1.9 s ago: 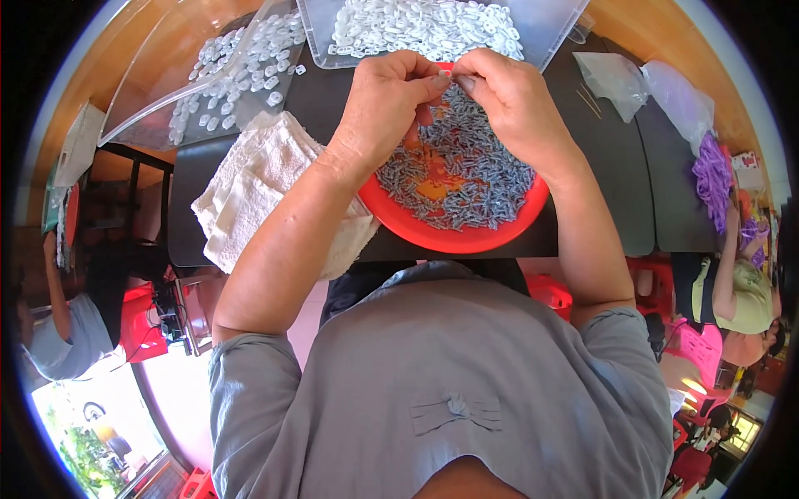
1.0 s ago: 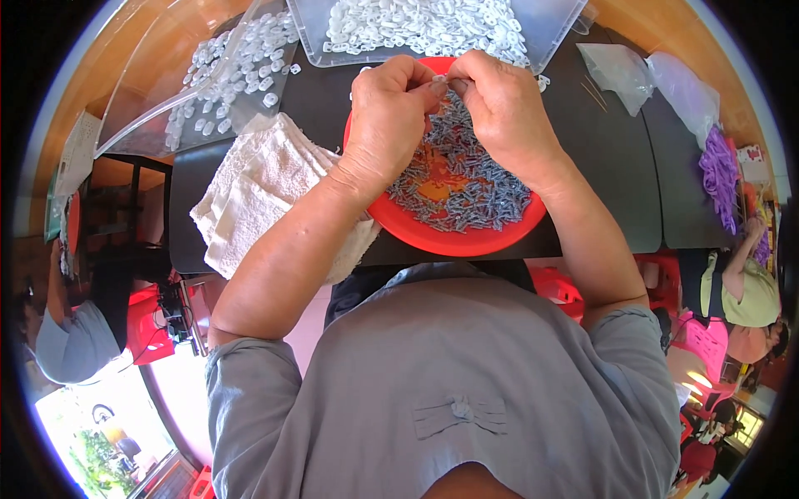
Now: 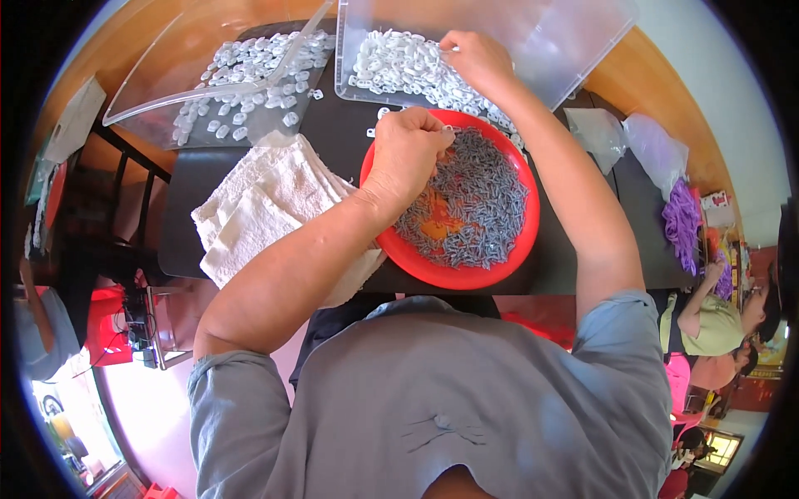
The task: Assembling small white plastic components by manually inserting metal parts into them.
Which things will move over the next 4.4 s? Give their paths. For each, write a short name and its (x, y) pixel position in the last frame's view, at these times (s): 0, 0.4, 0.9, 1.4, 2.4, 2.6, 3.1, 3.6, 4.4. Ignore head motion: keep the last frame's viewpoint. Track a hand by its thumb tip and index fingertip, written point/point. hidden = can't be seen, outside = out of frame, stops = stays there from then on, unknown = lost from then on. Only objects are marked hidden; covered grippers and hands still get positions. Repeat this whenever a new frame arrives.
small white plastic cap: hidden hidden hidden hidden hidden (412, 131) (473, 98) (484, 104) (421, 145)
left hand: (449, 133)/(444, 141) (452, 130)/(446, 138) (444, 116)/(439, 125) (450, 124)/(444, 132) (413, 86)/(426, 89) (407, 82)/(421, 86) (436, 98)/(445, 108) (452, 106)/(453, 114) (424, 94)/(442, 99)
right hand: (443, 54)/(446, 48) (447, 41)/(444, 42) (477, 70)/(472, 68) (421, 50)/(418, 44) (409, 139)/(400, 129) (411, 132)/(406, 123) (481, 100)/(464, 92) (498, 104)/(480, 91) (436, 144)/(431, 132)

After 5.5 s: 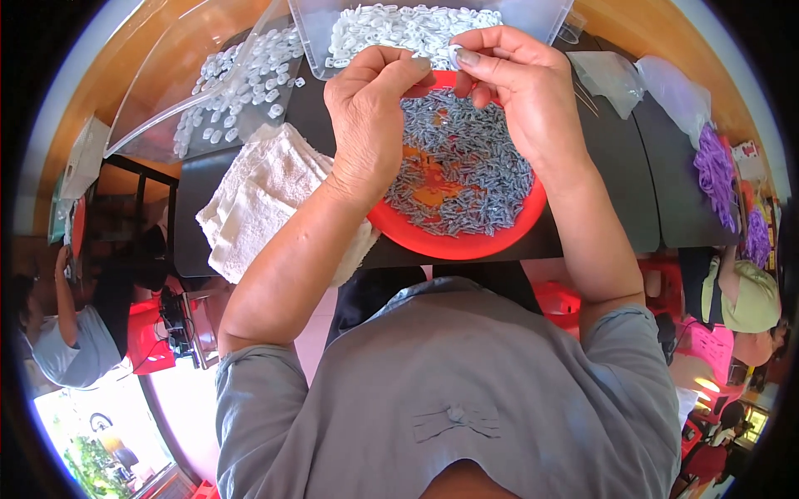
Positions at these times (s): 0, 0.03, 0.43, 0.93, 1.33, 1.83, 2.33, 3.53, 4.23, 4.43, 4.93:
small white plastic base: (418, 56) (421, 56) (430, 65) (433, 60) (451, 63) (443, 67) hidden (410, 58) hidden hidden hidden
small white plastic cap: (454, 55) (455, 55) (452, 60) (445, 53) (463, 57) (450, 64) (468, 59) (397, 115) (457, 56) (454, 58) (449, 62)
left hand: (419, 64)/(427, 71) (420, 64)/(427, 70) (428, 71)/(430, 77) (432, 68)/(435, 71) (456, 75)/(446, 62) (441, 67)/(442, 73) (426, 59)/(432, 73) (398, 59)/(408, 63) (422, 62)/(427, 70) (427, 65)/(428, 73) (429, 68)/(429, 76)
right hand: (469, 53)/(454, 47) (469, 53)/(454, 47) (464, 57)/(449, 48) (463, 54)/(446, 53) (480, 50)/(465, 61) (460, 67)/(454, 65) (475, 62)/(467, 63) (406, 122)/(401, 107) (468, 55)/(455, 54) (466, 58)/(454, 57) (457, 65)/(449, 65)

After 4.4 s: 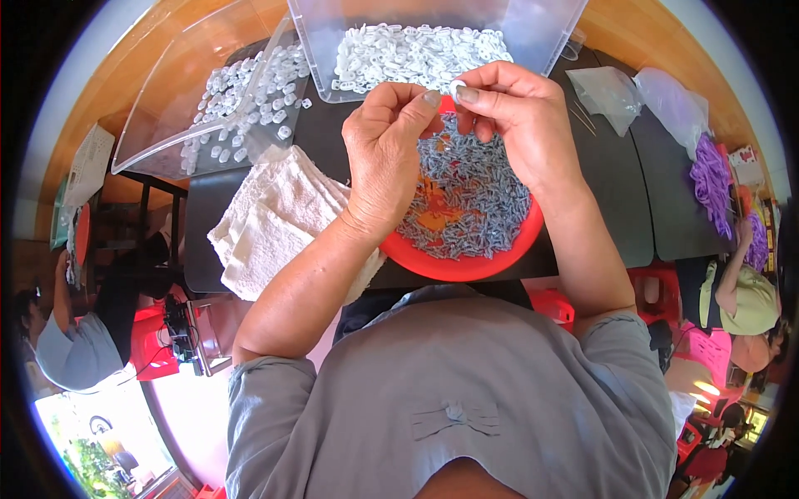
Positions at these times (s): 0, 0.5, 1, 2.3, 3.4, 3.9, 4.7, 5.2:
small white plastic base: hidden hidden (445, 92) (444, 123) hidden hidden hidden hidden
small white plastic cap: (457, 87) (452, 93) (451, 90) (444, 119) hidden hidden hidden hidden
left hand: (431, 96)/(432, 103) (433, 99)/(432, 105) (438, 99)/(437, 102) (462, 137)/(449, 109) (274, 43)/(256, 39) (364, 127)/(361, 116) (413, 123)/(418, 129) (430, 122)/(432, 123)
right hand: (468, 88)/(456, 87) (459, 96)/(451, 95) (462, 93)/(456, 94) (460, 105)/(459, 132) (465, 165)/(464, 154) (451, 136)/(444, 134) (454, 125)/(436, 113) (451, 125)/(441, 119)

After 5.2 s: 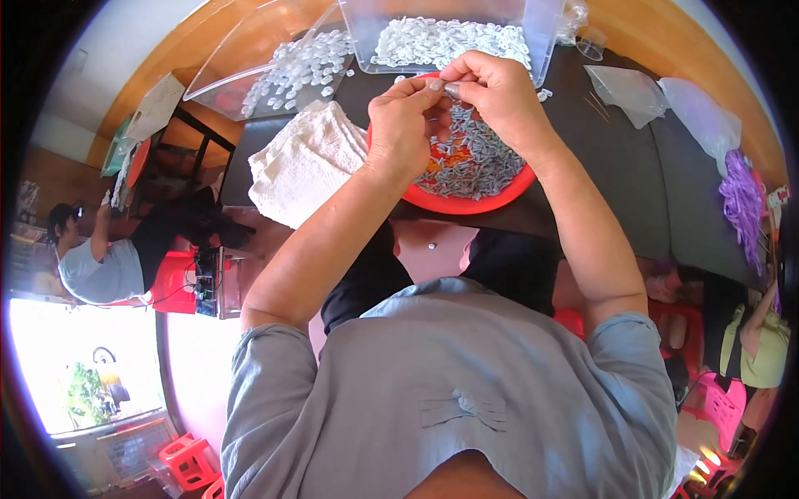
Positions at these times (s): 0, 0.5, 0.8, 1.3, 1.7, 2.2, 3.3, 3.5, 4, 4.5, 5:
small white plastic base: (442, 86) (421, 93) (428, 86) (453, 68) (453, 73) (452, 72) (459, 74) (461, 75) (462, 79) (459, 80) (455, 85)
small gray metal spring: (449, 87) (435, 93) (443, 86) (457, 73) (459, 77) (459, 72) (465, 70) (464, 70) (463, 73) (460, 74) (455, 81)
left hand: (436, 81)/(441, 86) (419, 90)/(431, 95) (424, 87)/(420, 83) (450, 73)/(449, 59) (452, 76)/(454, 72) (446, 68)/(453, 79) (455, 72)/(460, 81) (454, 74)/(461, 84) (453, 77)/(463, 87) (452, 78)/(459, 90) (452, 83)/(458, 95)
right hand: (452, 84)/(445, 80) (446, 92)/(439, 85) (451, 83)/(443, 77) (463, 74)/(457, 71) (464, 77)/(457, 75) (469, 73)/(462, 64) (473, 71)/(466, 59) (473, 71)/(466, 60) (472, 72)/(465, 63) (469, 72)/(462, 65) (470, 78)/(457, 72)

